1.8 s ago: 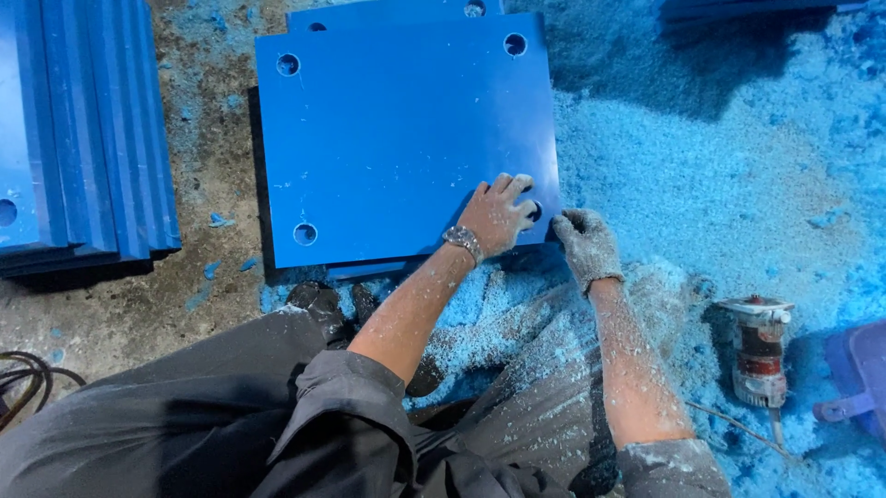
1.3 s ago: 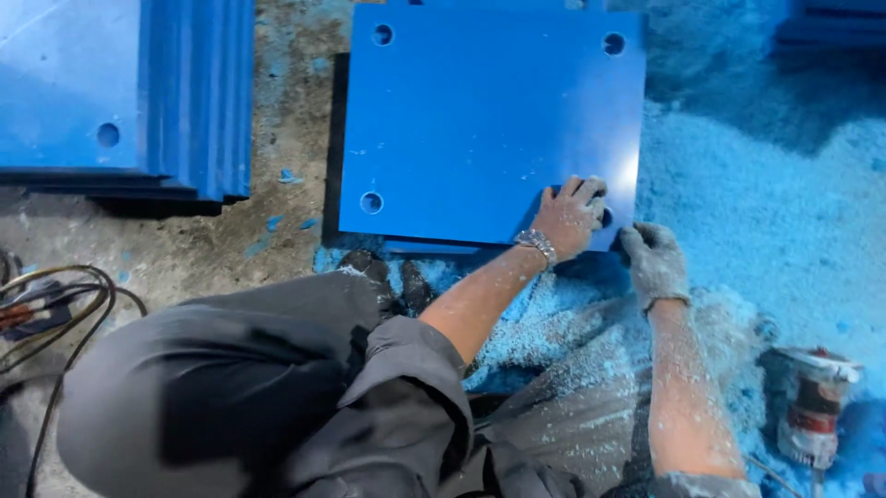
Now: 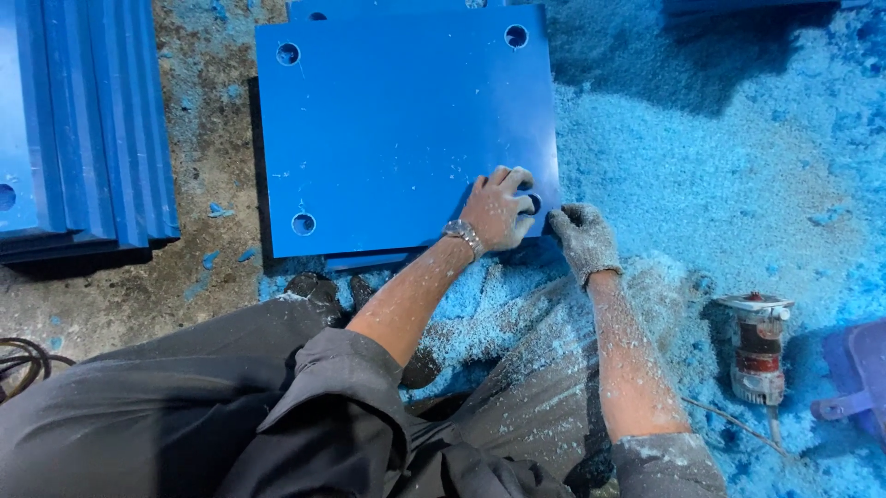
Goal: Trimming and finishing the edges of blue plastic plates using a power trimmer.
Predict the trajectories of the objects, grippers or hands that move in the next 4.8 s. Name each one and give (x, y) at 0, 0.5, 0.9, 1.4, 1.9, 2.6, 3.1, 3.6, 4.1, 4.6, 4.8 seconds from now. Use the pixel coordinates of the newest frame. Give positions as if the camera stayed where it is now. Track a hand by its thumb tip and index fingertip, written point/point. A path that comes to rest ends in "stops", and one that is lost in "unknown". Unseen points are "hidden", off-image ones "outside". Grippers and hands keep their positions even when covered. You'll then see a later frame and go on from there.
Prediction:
left hand: (524, 218)/(525, 210) (523, 233)/(523, 223) (519, 189)/(516, 175) (512, 66)/(505, 48) (517, 44)/(515, 43) (523, 30)/(509, 24) (474, 26)/(466, 34) (501, 29)/(507, 17) (501, 26)/(497, 29) (504, 29)/(505, 33) (508, 26)/(512, 23)
right hand: (553, 215)/(558, 213) (551, 219)/(557, 216) (531, 188)/(548, 180) (522, 149)/(546, 164) (513, 146)/(539, 156) (514, 146)/(536, 161) (512, 148)/(539, 158) (511, 147)/(534, 161) (512, 144)/(540, 155) stops

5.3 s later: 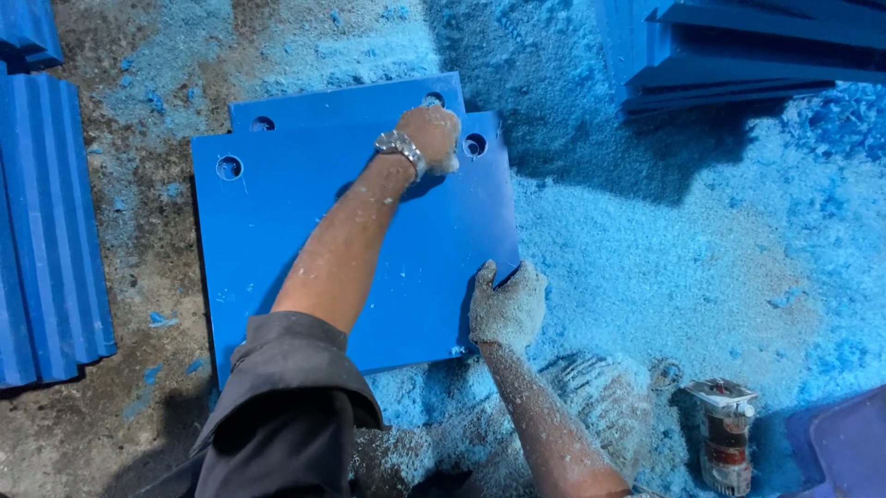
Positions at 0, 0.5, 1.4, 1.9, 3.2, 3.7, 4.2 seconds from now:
left hand: (449, 155)/(446, 140) (499, 118)/(502, 120) (472, 157)/(478, 150) (435, 74)/(424, 71) (252, 160)/(253, 152) (265, 167)/(249, 158) (267, 163)/(254, 149)
right hand: (489, 263)/(517, 270) (491, 264)/(519, 269) (488, 265)/(512, 272) (489, 260)/(512, 271) (474, 267)/(490, 238) stops

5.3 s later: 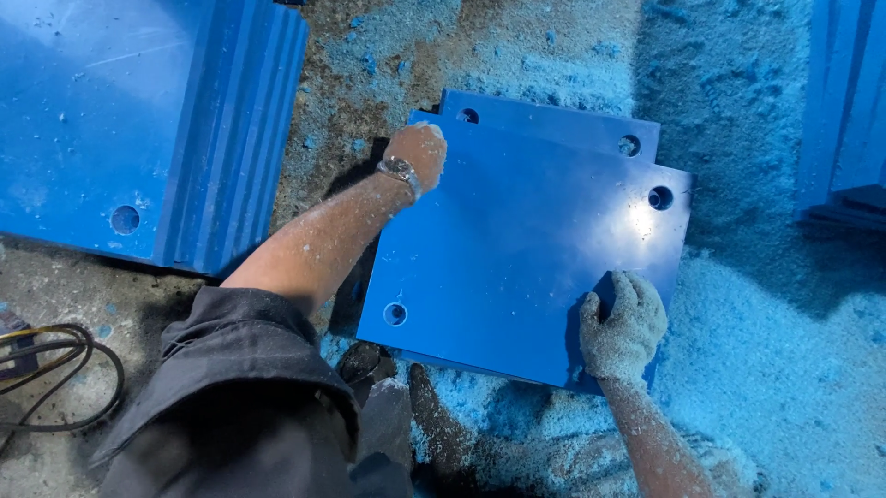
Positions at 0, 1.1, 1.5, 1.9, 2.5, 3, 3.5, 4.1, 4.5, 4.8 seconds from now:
left hand: (431, 161)/(427, 155) (440, 155)/(436, 145) (408, 150)/(398, 134) (425, 109)/(435, 89) (437, 116)/(432, 115) (432, 153)/(425, 147) (402, 83)/(405, 72) (400, 140)/(428, 117) (378, 257)/(379, 248) (401, 279)/(410, 250)

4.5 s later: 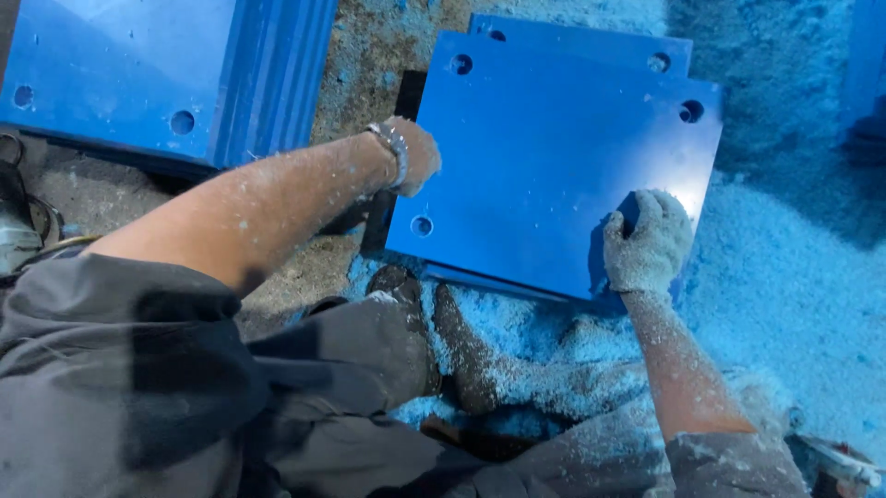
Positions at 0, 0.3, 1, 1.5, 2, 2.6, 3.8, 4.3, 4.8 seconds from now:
left hand: (402, 181)/(402, 174) (424, 211)/(433, 183) (426, 194)/(430, 178) (431, 194)/(434, 193) (430, 195)/(431, 195) (398, 226)/(400, 210) (412, 182)/(418, 174) (425, 193)/(425, 193) (427, 189)/(430, 181)
right hand: (619, 220)/(643, 194) (616, 236)/(641, 207) stops

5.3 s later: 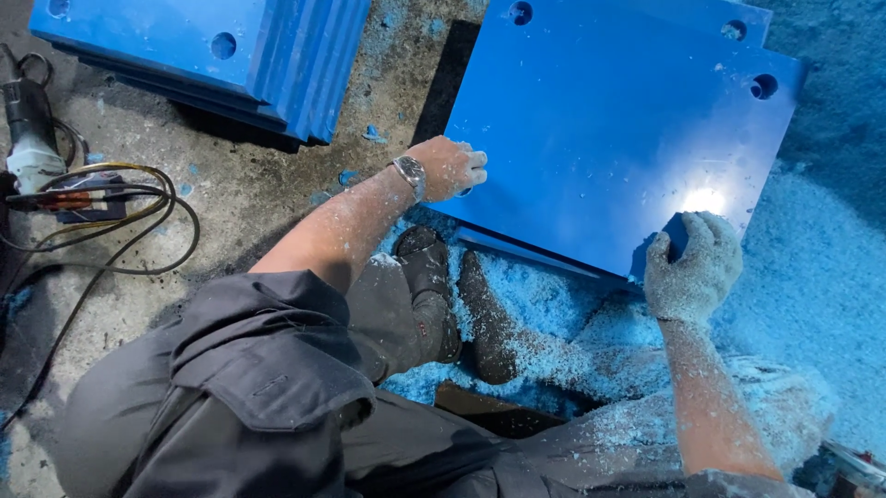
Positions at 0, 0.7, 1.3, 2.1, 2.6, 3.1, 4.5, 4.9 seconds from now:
corded power trimmer: (854, 473) (854, 473) (854, 473) (854, 473) (854, 473) (854, 473) (851, 487) outside
left hand: (467, 181)/(471, 178) (464, 181)/(474, 180) (460, 180)/(457, 170) (462, 193)/(466, 188) (461, 177)/(451, 176) (506, 190)/(505, 191) (653, 280)/(661, 270) (635, 294)/(658, 277)
right hand: (665, 236)/(688, 219) (665, 238)/(687, 220) (665, 239)/(689, 222) (669, 241)/(690, 221) (671, 241)/(691, 222) (673, 241)/(692, 225) (831, 492)/(804, 480) outside

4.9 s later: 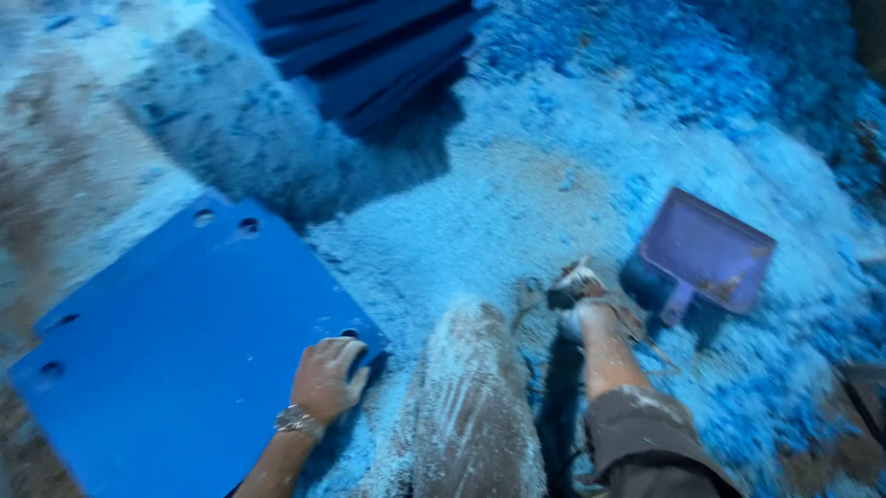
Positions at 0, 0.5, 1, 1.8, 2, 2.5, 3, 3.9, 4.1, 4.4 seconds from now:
corded power trimmer: (588, 292) (604, 361) (443, 284) (378, 311) (387, 306) (422, 286) (413, 294) (421, 287) stops
left hand: (365, 370)/(362, 344) (381, 380)/(381, 356) (345, 354)/(332, 342) (369, 333)/(353, 298) (326, 319)/(322, 318) (337, 333)/(344, 326) (344, 326)/(339, 331) (334, 328)/(339, 327) (333, 332)/(333, 332) (334, 335)/(340, 331)
right hand: (602, 239)/(586, 244) (490, 164)/(480, 160) (462, 273)/(466, 235) (383, 304)/(384, 289) (387, 302)/(392, 287) (429, 290)/(430, 271) (413, 300)/(422, 267) (413, 298)/(435, 262) stops

